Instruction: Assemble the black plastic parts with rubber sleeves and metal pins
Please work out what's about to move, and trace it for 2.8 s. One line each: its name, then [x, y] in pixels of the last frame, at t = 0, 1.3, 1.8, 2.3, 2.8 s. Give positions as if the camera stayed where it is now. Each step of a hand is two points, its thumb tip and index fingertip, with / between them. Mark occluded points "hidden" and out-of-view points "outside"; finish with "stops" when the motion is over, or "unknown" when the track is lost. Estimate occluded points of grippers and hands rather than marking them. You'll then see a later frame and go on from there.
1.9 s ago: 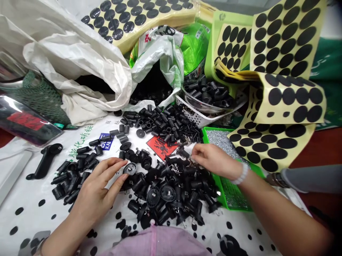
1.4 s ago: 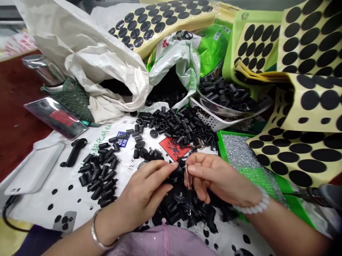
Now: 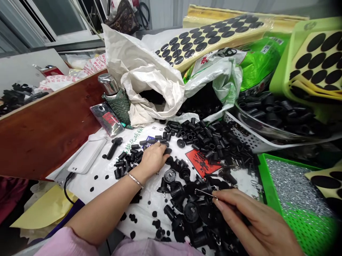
round black plastic base: [167, 151] [195, 192] [195, 196] [195, 201] [192, 199]
left hand: [168, 154]/[167, 150] [185, 196]/[195, 183] [196, 212]/[201, 186] [198, 215]/[202, 197] [184, 196]/[199, 190]
right hand: [223, 206]/[214, 196] [225, 218]/[201, 203] [215, 209]/[203, 202] [214, 212]/[203, 210] [204, 205]/[196, 204]

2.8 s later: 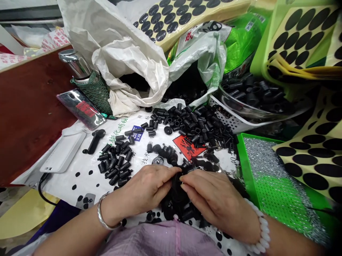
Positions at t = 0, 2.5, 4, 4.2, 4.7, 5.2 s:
round black plastic base: [178, 182] [170, 190] [164, 196] [164, 196] [162, 193] [159, 183]
black cylindrical sleeve: hidden [124, 193] [162, 191] [163, 192] [161, 192] [161, 182]
left hand: [171, 181]/[184, 173] [122, 198]/[126, 188] [161, 179]/[164, 186] [164, 178]/[163, 187] [163, 174]/[159, 188] [160, 171]/[160, 180]
right hand: [189, 185]/[182, 186] [186, 190]/[179, 186] [179, 207]/[170, 193] [177, 206]/[169, 190] [179, 203]/[165, 191] [176, 195]/[169, 174]

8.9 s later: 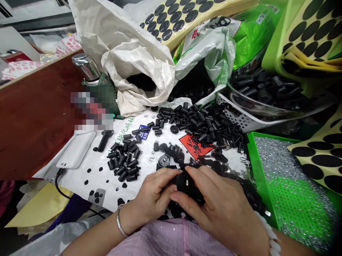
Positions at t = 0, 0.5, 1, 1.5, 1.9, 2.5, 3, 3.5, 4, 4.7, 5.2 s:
thin metal pin: [187, 183] hidden hidden hidden hidden [194, 183] [193, 183] [192, 184] [193, 181] [193, 184] [187, 180]
round black plastic base: [184, 182] [176, 182] [185, 188] [194, 189] [191, 184] [188, 182] [188, 184] [187, 184] [188, 181] [189, 184] [183, 179]
black cylindrical sleeve: [174, 181] [175, 185] [176, 188] [184, 190] [182, 184] [178, 185] [177, 183] [178, 182] [180, 181] [179, 184] [174, 177]
left hand: [175, 186]/[183, 174] [174, 186]/[182, 178] [176, 194]/[184, 179] [183, 197]/[189, 182] [177, 184]/[187, 172] [187, 200]/[192, 167] [184, 194]/[189, 176] [180, 188]/[190, 175] [180, 185]/[186, 172] [182, 191]/[184, 177] [174, 182]/[177, 171]
right hand: [175, 194]/[185, 175] [190, 188]/[175, 170] [197, 190]/[188, 187] [201, 192]/[198, 195] [199, 188]/[197, 189] [198, 189]/[194, 186] [198, 189]/[191, 186] [199, 187]/[189, 183] [199, 187]/[192, 185] [199, 196]/[191, 174] [192, 184]/[189, 177]

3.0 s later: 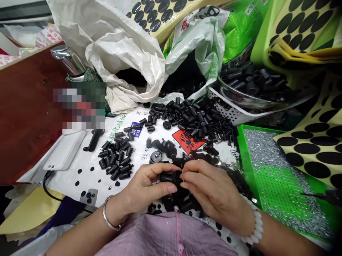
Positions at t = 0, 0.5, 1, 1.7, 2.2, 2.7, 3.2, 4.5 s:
round black plastic base: [178, 178] [178, 178] [178, 175] [179, 178] [173, 173] [175, 172] [172, 172] [172, 176]
left hand: [174, 188]/[180, 170] [171, 183]/[180, 170] [171, 180]/[176, 167] [173, 185]/[174, 172] [165, 177]/[167, 166] [173, 188]/[173, 159] [173, 185]/[173, 162] [164, 177]/[174, 167]
right hand: [187, 182]/[181, 180] [188, 180]/[179, 177] [189, 180]/[182, 179] [188, 189]/[179, 169] [180, 178]/[177, 171] [184, 177]/[179, 175] [182, 175]/[177, 174] [179, 180]/[175, 178]

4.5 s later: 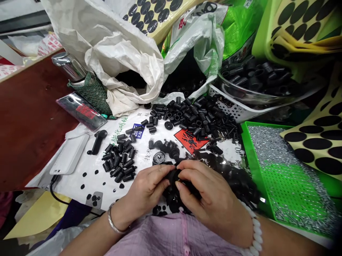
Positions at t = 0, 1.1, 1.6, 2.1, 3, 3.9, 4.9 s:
thin metal pin: hidden hidden [184, 174] [174, 183] hidden [167, 186] hidden
round black plastic base: [175, 177] [179, 176] [181, 177] [177, 184] [167, 184] [166, 190] [157, 169]
left hand: [168, 178]/[178, 168] [178, 181]/[181, 182] [179, 184]/[182, 175] [176, 187]/[183, 178] [164, 190]/[172, 169] [165, 209]/[176, 175] [153, 161]/[158, 156]
right hand: [183, 182]/[179, 180] [189, 178]/[181, 173] [187, 187]/[184, 164] [185, 192]/[177, 172] [178, 189]/[173, 178] [176, 190]/[171, 186] [168, 179]/[163, 168]

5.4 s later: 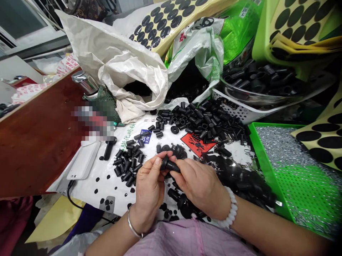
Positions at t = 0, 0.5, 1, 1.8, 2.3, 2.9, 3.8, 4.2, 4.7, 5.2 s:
round black plastic base: [165, 164] [169, 163] [165, 159] [164, 157] [165, 157] [160, 154] [171, 155] [168, 157] [183, 175] [184, 179]
black cylindrical sleeve: [174, 167] [177, 166] [171, 161] [169, 159] [173, 161] [166, 155] hidden hidden [174, 182] [176, 185]
left hand: [162, 158]/[166, 153] [163, 157]/[169, 152] [164, 164]/[166, 149] [163, 162]/[164, 147] [165, 162]/[167, 148] [159, 159]/[161, 146] [169, 167]/[164, 146] [173, 169]/[180, 160] [176, 188]/[183, 198] [178, 190]/[185, 194]
right hand: [174, 171]/[173, 163] [176, 168]/[176, 169] [173, 166]/[172, 158] [169, 155]/[173, 167] [173, 162]/[171, 163] [165, 156]/[168, 166] [177, 157]/[178, 171] [184, 166]/[182, 168] [193, 184]/[170, 168] [196, 188]/[177, 173]

